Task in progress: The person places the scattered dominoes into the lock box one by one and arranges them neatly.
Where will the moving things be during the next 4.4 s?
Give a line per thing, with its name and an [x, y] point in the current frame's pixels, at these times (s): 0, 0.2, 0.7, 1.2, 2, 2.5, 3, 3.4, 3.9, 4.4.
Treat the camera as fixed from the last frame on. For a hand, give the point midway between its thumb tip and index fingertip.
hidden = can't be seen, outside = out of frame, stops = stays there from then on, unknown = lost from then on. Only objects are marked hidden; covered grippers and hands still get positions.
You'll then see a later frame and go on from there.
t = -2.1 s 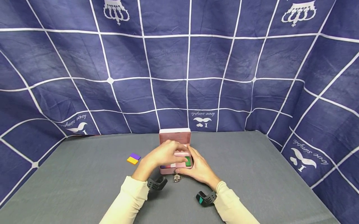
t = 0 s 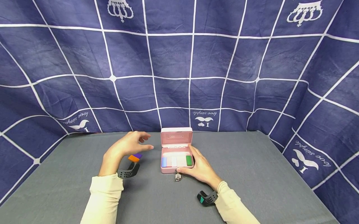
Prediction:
left hand: [148, 144] [144, 144] [137, 144] [134, 149] [132, 159] [133, 158] [136, 157] [136, 158] [136, 158] [138, 156]

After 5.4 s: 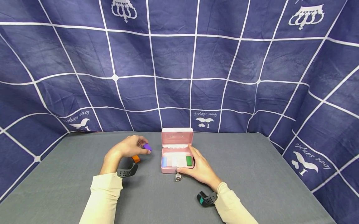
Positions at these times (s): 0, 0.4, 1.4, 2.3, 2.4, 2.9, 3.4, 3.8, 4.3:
purple domino: [148, 147] [152, 147] [156, 148] [160, 149] [161, 150] [164, 151] [166, 152] [167, 152] [171, 152]
left hand: [145, 150] [149, 150] [154, 151] [158, 153] [159, 153] [162, 154] [163, 156] [164, 155] [169, 155]

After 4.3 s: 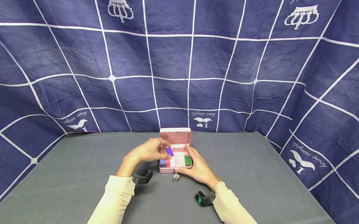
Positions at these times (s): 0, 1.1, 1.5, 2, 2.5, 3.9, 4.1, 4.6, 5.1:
purple domino: [169, 152] [182, 158] stops
left hand: [167, 155] [182, 160] [181, 164] [180, 165] [180, 165] [182, 163] [182, 162] [179, 156] [173, 154]

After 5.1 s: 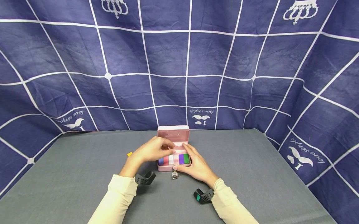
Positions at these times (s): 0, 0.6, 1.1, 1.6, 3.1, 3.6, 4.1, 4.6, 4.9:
left hand: [171, 152] [167, 153] [163, 153] [162, 154] [157, 162] [152, 167] [135, 157] [132, 156] [131, 159]

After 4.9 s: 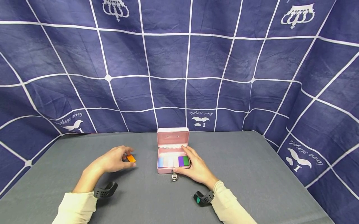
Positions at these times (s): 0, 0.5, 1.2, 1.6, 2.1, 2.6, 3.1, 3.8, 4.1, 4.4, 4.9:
yellow-orange domino: [131, 159] [132, 159] [132, 159] [132, 159] [132, 159] [134, 158] [137, 156] [143, 153] [146, 153] [149, 148] [153, 150]
left hand: [130, 161] [130, 164] [128, 162] [129, 162] [128, 162] [129, 161] [132, 159] [140, 156] [143, 155] [145, 151] [151, 152]

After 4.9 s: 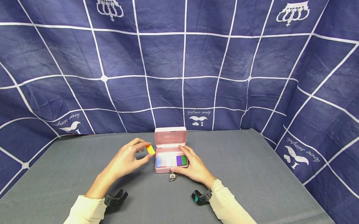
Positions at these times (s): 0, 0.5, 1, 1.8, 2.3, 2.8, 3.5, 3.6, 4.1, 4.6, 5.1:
yellow-orange domino: [150, 150] [158, 155] [164, 160] [167, 161] [170, 159] [172, 160] [175, 161] [174, 161] [174, 161] [174, 161] hidden
left hand: [148, 152] [156, 157] [162, 163] [164, 165] [168, 162] [169, 162] stops

